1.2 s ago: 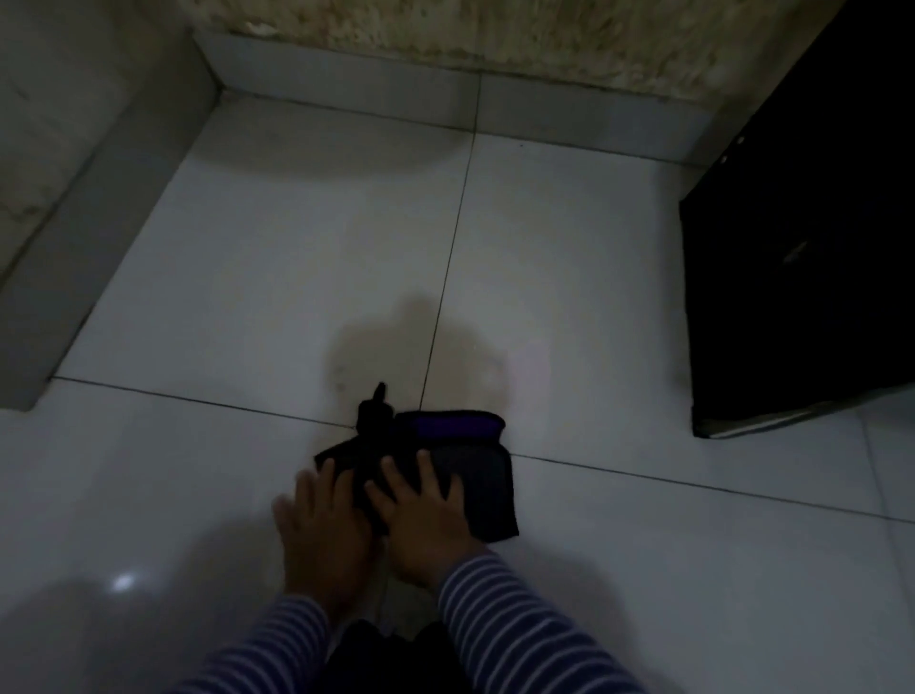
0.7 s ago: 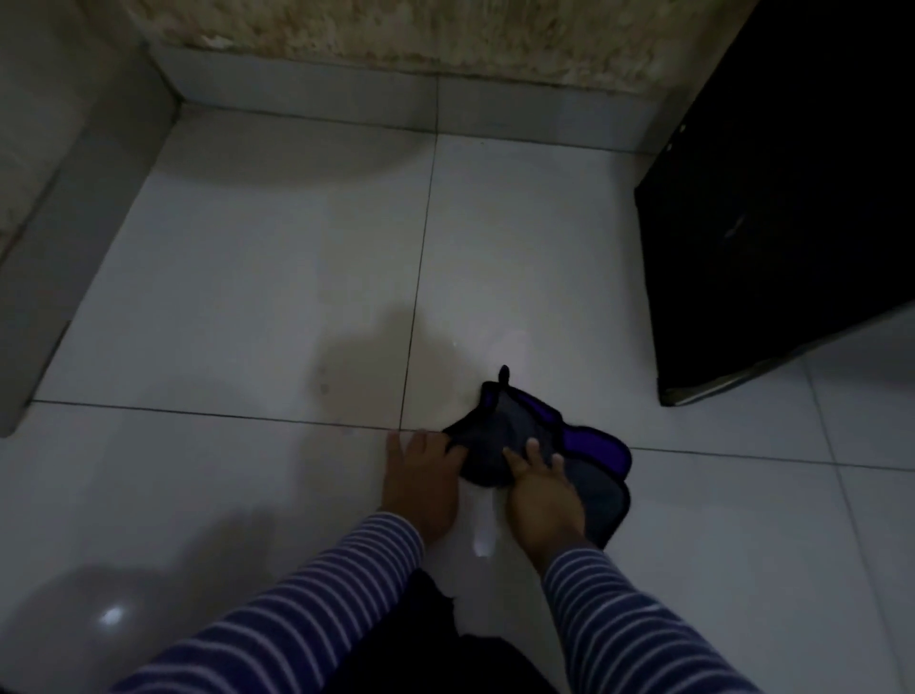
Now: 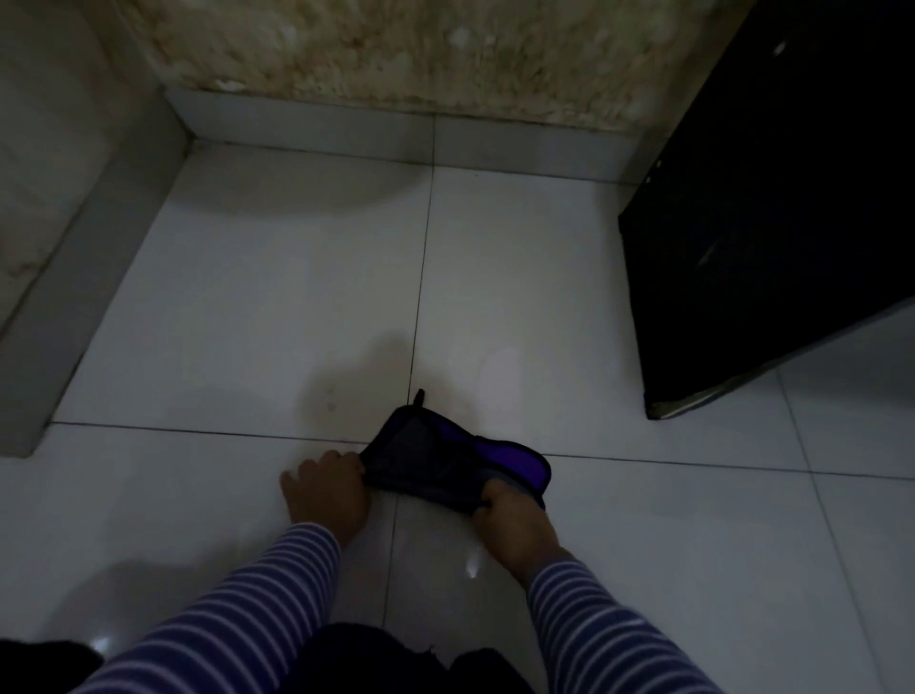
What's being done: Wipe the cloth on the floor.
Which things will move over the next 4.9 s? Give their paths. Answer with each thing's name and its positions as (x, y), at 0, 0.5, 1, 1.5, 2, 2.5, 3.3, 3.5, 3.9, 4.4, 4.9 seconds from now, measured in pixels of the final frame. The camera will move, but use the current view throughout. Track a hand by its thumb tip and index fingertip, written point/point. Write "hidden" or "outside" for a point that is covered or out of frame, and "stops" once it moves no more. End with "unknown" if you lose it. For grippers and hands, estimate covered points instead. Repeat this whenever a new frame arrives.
dark grey and purple cloth: (450, 458) (432, 393) hidden hidden hidden hidden hidden hidden hidden hidden hidden
left hand: (350, 477)/(351, 465) (268, 348)/(270, 353) unknown
right hand: (486, 506)/(484, 507) (534, 356)/(531, 376) unknown

